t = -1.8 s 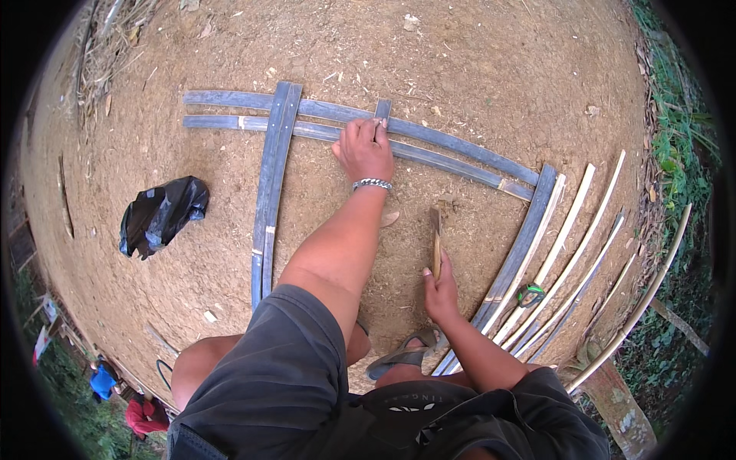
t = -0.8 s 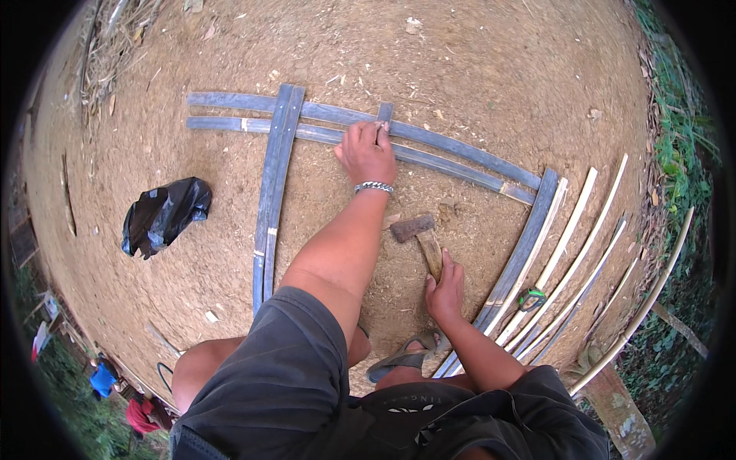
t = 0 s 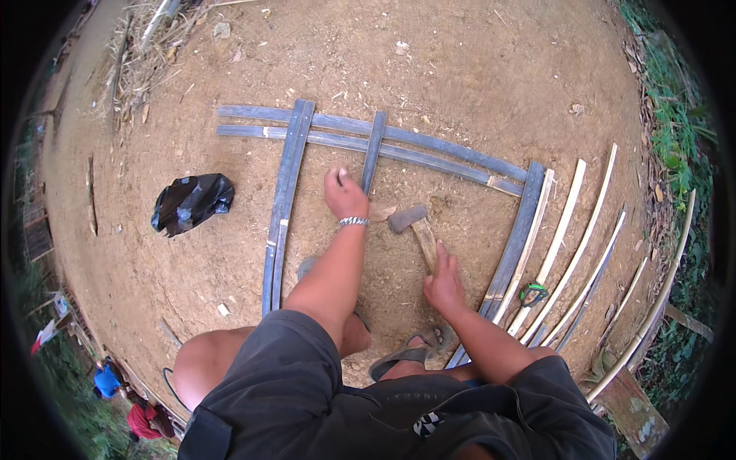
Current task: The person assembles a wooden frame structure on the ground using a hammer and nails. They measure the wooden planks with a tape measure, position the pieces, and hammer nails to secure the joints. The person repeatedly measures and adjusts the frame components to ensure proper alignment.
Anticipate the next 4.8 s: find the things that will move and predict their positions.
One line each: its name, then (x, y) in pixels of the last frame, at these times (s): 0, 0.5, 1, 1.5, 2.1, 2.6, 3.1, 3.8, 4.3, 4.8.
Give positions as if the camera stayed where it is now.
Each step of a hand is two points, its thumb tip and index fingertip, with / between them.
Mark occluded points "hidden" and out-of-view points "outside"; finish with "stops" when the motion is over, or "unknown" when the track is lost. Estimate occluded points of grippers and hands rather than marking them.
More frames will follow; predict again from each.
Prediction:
hatchet with wooden handle: (423, 236) (415, 232) (417, 234) (387, 222) (388, 219) (393, 126) (379, 91) (389, 96) (425, 245) (429, 260)
green tape measure: (532, 294) (532, 294) (532, 294) (532, 294) (532, 294) (532, 294) (532, 294) (532, 294) (532, 294) (532, 277)
narrow blue-gray bamboo slat: (368, 178) (368, 178) (353, 220) (353, 221) (346, 216) (347, 221) (352, 221) (349, 226) (347, 247) (347, 247)
left hand: (342, 170)/(343, 172) (318, 203)/(325, 201) (364, 237)/(338, 232) (359, 247)/(340, 243) (353, 246)/(334, 242) (354, 247)/(335, 243) (358, 247)/(337, 245) (359, 255)/(335, 244) (332, 182)/(322, 195) (390, 191)/(393, 184)
right hand: (430, 277)/(442, 243) (414, 268)/(428, 239) (415, 269)/(430, 239) (373, 234)/(383, 231) (372, 231)/(384, 226) (384, 146)/(396, 137) (367, 117)/(389, 106) (374, 118)/(396, 109) (426, 268)/(439, 252) (518, 264)/(544, 274)

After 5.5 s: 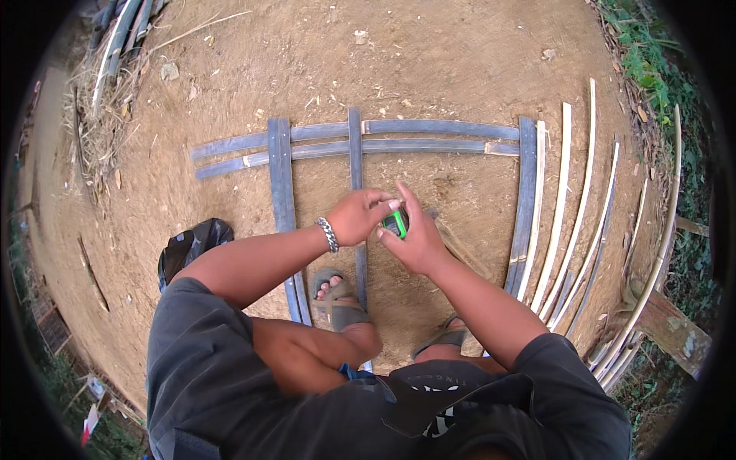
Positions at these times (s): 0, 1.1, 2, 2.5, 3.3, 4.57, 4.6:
green tape measure: (394, 223) (375, 240) stops
left hand: (396, 210)/(394, 209) (355, 112)/(361, 109) (356, 115)/(359, 112) stops
right hand: (382, 236)/(400, 185) (367, 248)/(372, 234) stops

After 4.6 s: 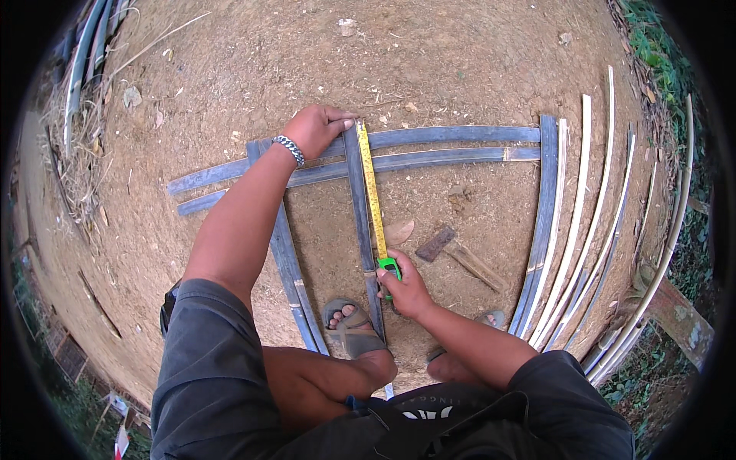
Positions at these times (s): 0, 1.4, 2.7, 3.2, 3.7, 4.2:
green tape measure: (389, 270) (507, 243) hidden hidden hidden hidden
narrow blue-gray bamboo slat: (367, 256) (367, 256) (367, 256) (353, 144) (352, 138) (351, 130)
small metal nail: hidden hidden (426, 242) (402, 208) (376, 172) (350, 138)
left hand: (351, 123)/(354, 120) (396, 193)/(390, 186) (420, 244)/(415, 242) (363, 166)/(356, 159) (358, 154)/(351, 149) (351, 141)/(344, 143)
right hand: (378, 272)/(383, 254) (494, 233)/(521, 209) (427, 244)/(427, 232) (351, 123)/(356, 110) (351, 129)/(359, 115) (347, 130)/(358, 117)

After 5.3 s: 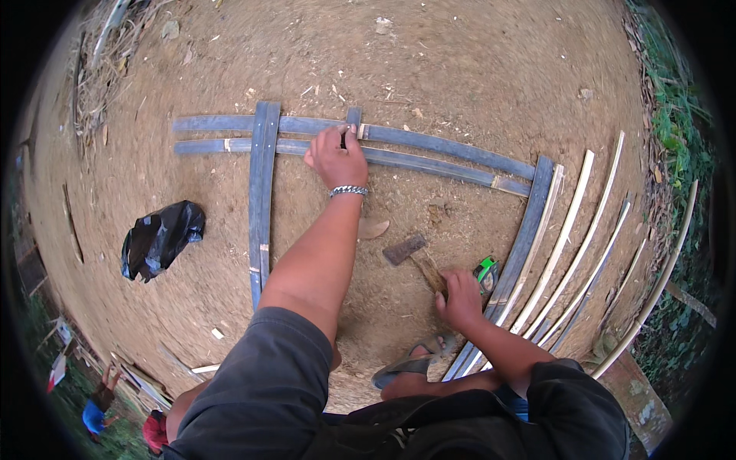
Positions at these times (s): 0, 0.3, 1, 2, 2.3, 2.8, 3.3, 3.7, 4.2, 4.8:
hatchet with wooden handle: (427, 269) (427, 266) (428, 269) (387, 148) (389, 148) (386, 149) (389, 142) (401, 148) (394, 146) (369, 72)
right hand: (439, 293)/(443, 269) (435, 295)/(444, 267) (424, 293)/(428, 273) (401, 183)/(397, 149) (406, 183)/(400, 149) (405, 183)/(398, 147) (406, 179)/(400, 144) (411, 180)/(404, 144) (409, 178)/(408, 141) (356, 116)/(382, 80)

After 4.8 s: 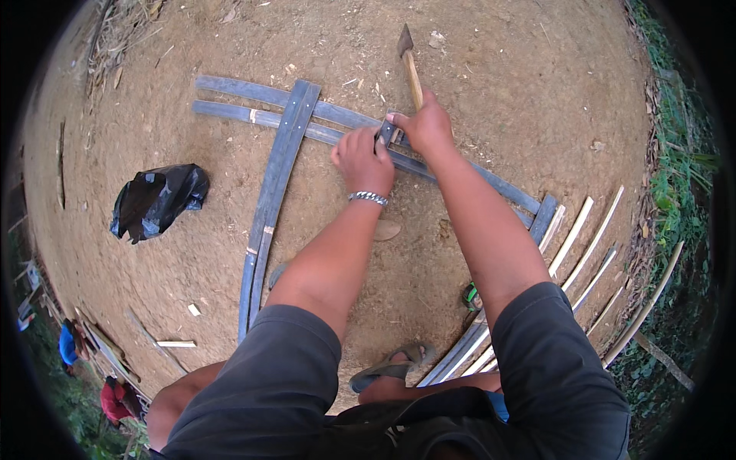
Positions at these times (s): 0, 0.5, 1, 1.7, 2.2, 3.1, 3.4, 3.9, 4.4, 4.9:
hatchet with wooden handle: (413, 78) (411, 122) (425, 159) (433, 165) (414, 167) (446, 169) (425, 160) (418, 271) (404, 280) (394, 278)
left hand: (381, 144)/(380, 133) (378, 159)/(380, 141) (380, 160)/(383, 139) (379, 159)/(383, 139) (381, 158)/(384, 139) (380, 157)/(383, 143) (379, 158)/(381, 149) (382, 157)/(385, 147) (323, 236)/(328, 221) (171, 183)/(172, 180)
right hand: (390, 117)/(422, 89) (416, 156)/(427, 120) (430, 188)/(436, 154) (430, 193)/(440, 161) (424, 192)/(431, 165) (427, 183)/(438, 161) (424, 187)/(431, 164) (439, 287)/(447, 260) (416, 291)/(427, 262) (428, 293)/(433, 261)

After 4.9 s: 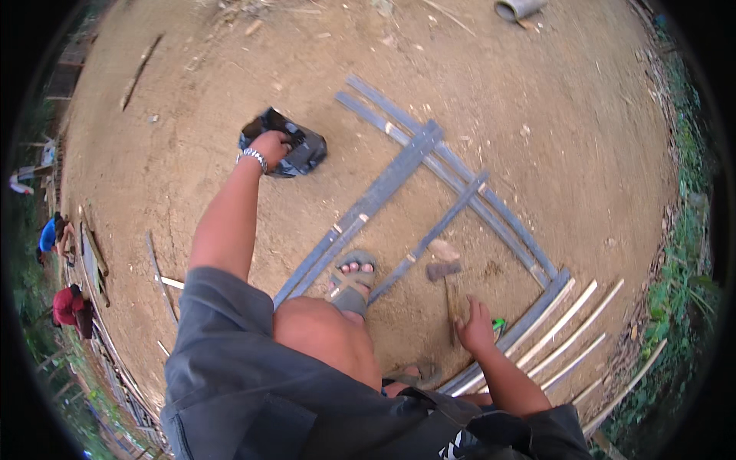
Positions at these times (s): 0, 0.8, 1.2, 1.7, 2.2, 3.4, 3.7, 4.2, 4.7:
green tape measure: (498, 328) (498, 328) (498, 328) (498, 328) (498, 328) (462, 292) (460, 275) (500, 260) (508, 240)
left hand: (285, 143)/(283, 142) (273, 146)/(268, 144) (273, 158)/(270, 155) (411, 224)/(407, 220) (425, 224)/(421, 223) (454, 274)/(458, 279) (451, 257)/(445, 260) (407, 140)/(398, 145) (403, 134)/(395, 134)
right hand: (456, 320)/(469, 294) (432, 319)/(444, 304) (438, 317)/(449, 304) (458, 276)/(470, 264) (449, 257)/(459, 245) (460, 309)/(469, 273) (458, 288)/(463, 256) (494, 270)/(496, 248) (503, 249)/(505, 227)

